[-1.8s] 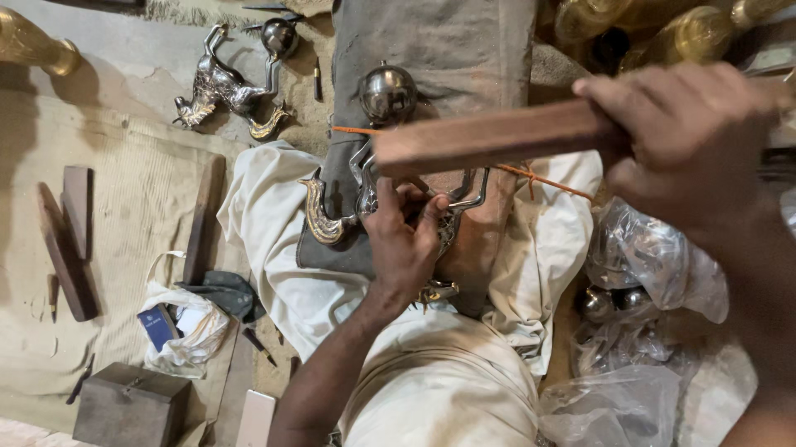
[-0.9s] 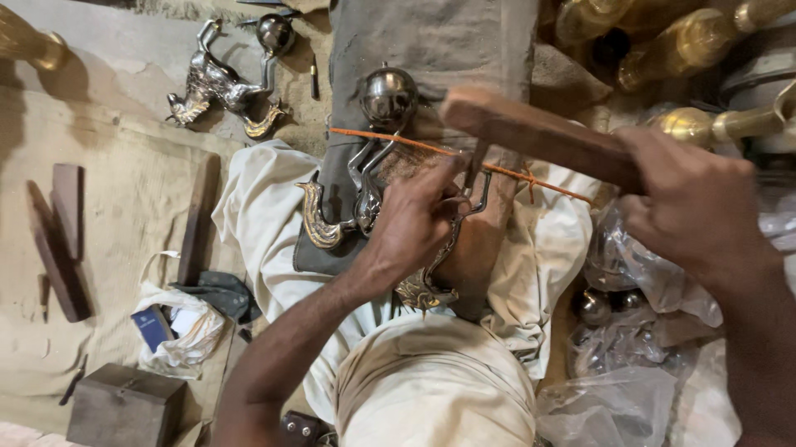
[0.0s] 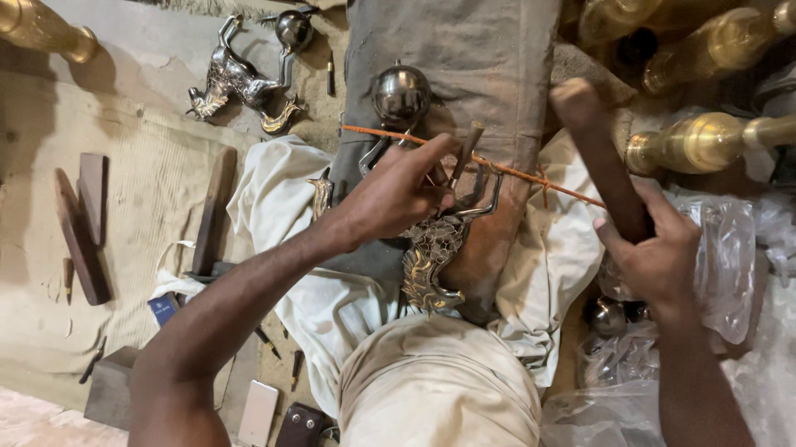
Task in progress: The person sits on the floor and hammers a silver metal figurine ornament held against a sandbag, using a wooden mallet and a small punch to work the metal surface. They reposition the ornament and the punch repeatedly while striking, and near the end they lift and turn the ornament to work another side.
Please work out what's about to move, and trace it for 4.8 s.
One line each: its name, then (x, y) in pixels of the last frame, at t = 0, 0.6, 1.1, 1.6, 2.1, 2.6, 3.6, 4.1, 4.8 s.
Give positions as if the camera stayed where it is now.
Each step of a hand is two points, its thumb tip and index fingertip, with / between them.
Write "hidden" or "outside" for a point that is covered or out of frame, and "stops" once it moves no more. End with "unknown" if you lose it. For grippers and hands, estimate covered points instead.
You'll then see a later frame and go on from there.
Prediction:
wooden mallet bar: (606, 164) (618, 70) (614, 113) (592, 118) (593, 98) (586, 105) (570, 206) (555, 136) (420, 139)
small punch chisel: (464, 156) (458, 154) (462, 159) (473, 158) (455, 151) (461, 155) (274, 176) (349, 211) (361, 194)
left hand: (450, 195)/(457, 156) (443, 196)/(444, 165) (451, 196)/(460, 159) (449, 194)/(460, 160) (445, 194)/(442, 163) (444, 195)/(446, 163) (313, 208)/(291, 168) (378, 223)/(340, 198) (379, 214)/(340, 172)
right hand: (601, 222)/(626, 187) (611, 136)/(641, 78) (617, 180)/(642, 149) (590, 189)/(603, 135) (584, 168)/(605, 116) (593, 184)/(612, 133) (539, 239)/(551, 209) (551, 210)/(580, 156) (510, 134)/(477, 87)

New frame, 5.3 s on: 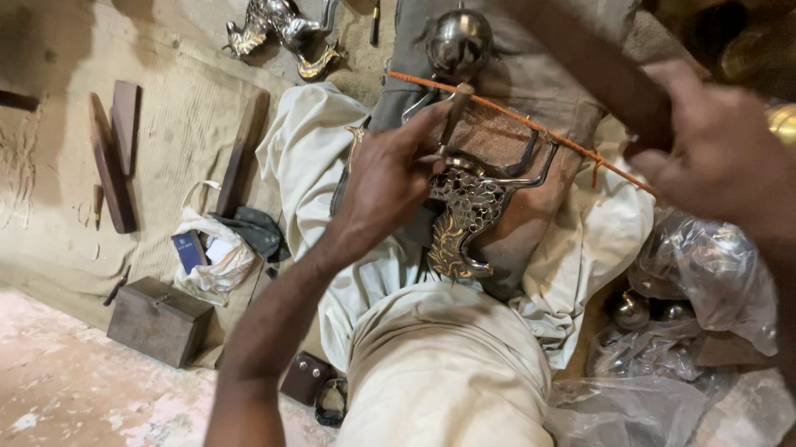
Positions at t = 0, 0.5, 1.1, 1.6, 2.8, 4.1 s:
wooden mallet bar: (595, 68) (573, 163) (592, 213) (611, 221) (448, 126) (562, 129)
small punch chisel: (453, 118) (484, 132) (486, 152) (499, 165) hidden (448, 134)
left hand: (432, 159)/(450, 101) (448, 163)/(481, 118) (456, 166)/(507, 135) (460, 172)/(511, 152) (416, 172)/(367, 155) (436, 152)/(465, 108)
right hand: (628, 146)/(637, 74) (602, 236)/(622, 176) (556, 273)/(593, 244) (555, 270)/(594, 247) (565, 120)/(546, 46) (623, 174)/(629, 119)

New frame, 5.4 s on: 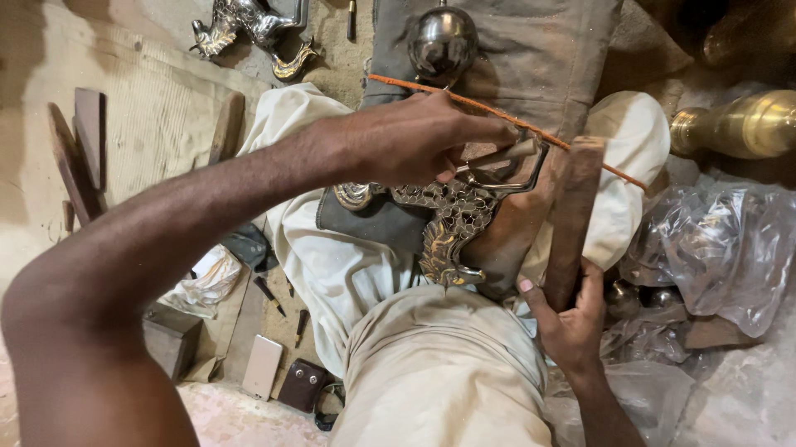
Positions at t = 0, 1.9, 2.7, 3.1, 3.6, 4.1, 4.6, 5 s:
wooden mallet bar: (572, 226) outside (578, 135) (572, 178) (564, 211) (594, 214) (593, 221) (603, 190)
small punch chisel: (493, 158) (402, 99) (469, 118) (478, 141) (493, 158) (422, 94) (469, 116) (489, 127)
left hand: (453, 165)/(509, 139) (423, 146)/(396, 83) (437, 155)/(472, 98) (441, 171)/(491, 121) (445, 174)/(502, 135) (429, 147)/(439, 53) (448, 155)/(482, 93) (448, 159)/(498, 102)
right hand: (525, 285)/(563, 261) (633, 50)/outside (615, 207)/(634, 138) (571, 243)/(619, 172) (531, 267)/(579, 217) (539, 279)/(600, 224) (535, 288)/(565, 261) (558, 267)/(589, 225)

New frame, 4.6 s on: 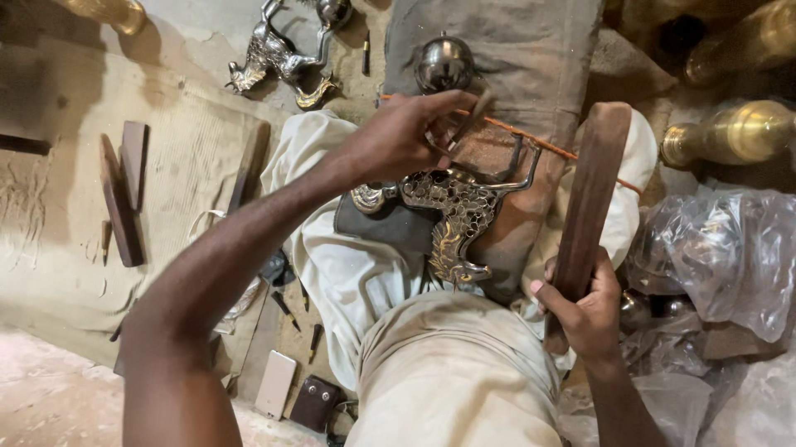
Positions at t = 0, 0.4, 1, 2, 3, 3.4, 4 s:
wooden mallet bar: (587, 217) (595, 191) (638, 185) (442, 213) (402, 239) (453, 227) (556, 292)
small punch chisel: (468, 124) (486, 135) (339, 116) hidden hidden hidden hidden
left hand: (451, 159)/(478, 104) (452, 164)/(493, 113) (375, 142)/(353, 74) (379, 214)/(358, 206) (393, 215)/(380, 205) (394, 219)/(395, 203) (414, 233)/(440, 232)
right hand: (537, 283)/(564, 257) (558, 264)/(585, 224) (592, 223)/(621, 202) (528, 210)/(502, 183) (488, 238)/(442, 191) (548, 243)/(509, 197) (560, 258)/(591, 251)

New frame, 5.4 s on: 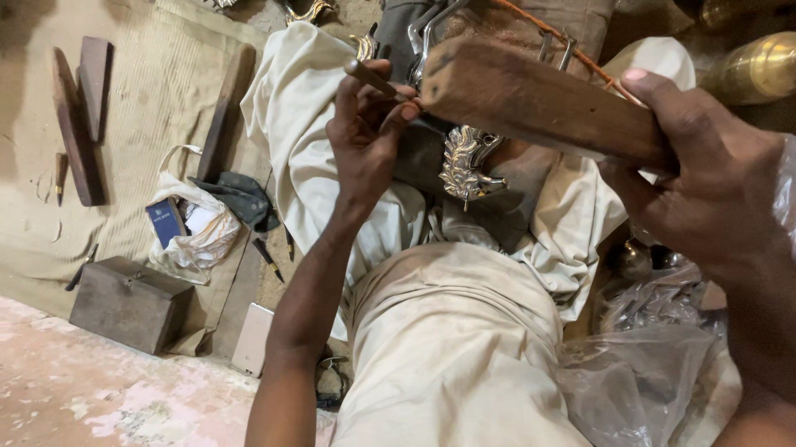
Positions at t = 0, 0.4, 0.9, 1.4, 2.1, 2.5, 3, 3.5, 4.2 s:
wooden mallet bar: (553, 106) (501, 149) (444, 163) (444, 140) (513, 101) (533, 86) (547, 124) (588, 181) (619, 68)
small punch chisel: (379, 83) (406, 102) (394, 119) (397, 107) hidden hidden hidden hidden (397, 76)
left hand: (412, 105)/(383, 62) (419, 97)/(424, 75) (414, 109)/(397, 90) (436, 117)/(394, 79) (417, 104)/(425, 85) (414, 108)/(436, 77) (421, 123)/(464, 78) (435, 128)/(494, 118) (419, 98)/(400, 56)
right hand: (594, 152)/(639, 80) (614, 143)/(599, 76) (559, 139)/(509, 75) (568, 125)/(527, 57) (615, 107)/(596, 30) (637, 113)/(622, 46) (607, 137)/(623, 85) (591, 114)/(632, 101) (608, 122)/(675, 65)

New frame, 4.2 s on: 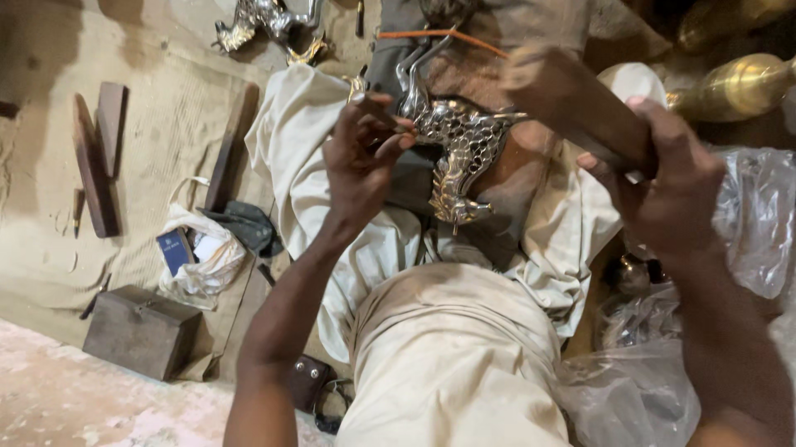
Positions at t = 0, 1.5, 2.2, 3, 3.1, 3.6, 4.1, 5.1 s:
wooden mallet bar: (585, 109) (402, 160) (477, 101) (583, 214) (525, 171) (452, 161) (454, 161) (653, 188)
small punch chisel: (386, 119) (382, 140) hidden hidden hidden hidden hidden hidden
left hand: (407, 138)/(387, 103) (428, 160)/(381, 130) (407, 151)/(417, 126) (440, 172)/(447, 148) (445, 165)/(448, 145) (430, 139)/(426, 127) (433, 158)/(422, 135) (454, 346)/(502, 311)
right hand: (580, 156)/(633, 107) (485, 112)/(474, 63) (612, 121)/(570, 50) (612, 136)/(614, 111) (614, 136)/(617, 116) (596, 139)/(574, 85) (593, 138)/(564, 73) (611, 196)/(621, 185)

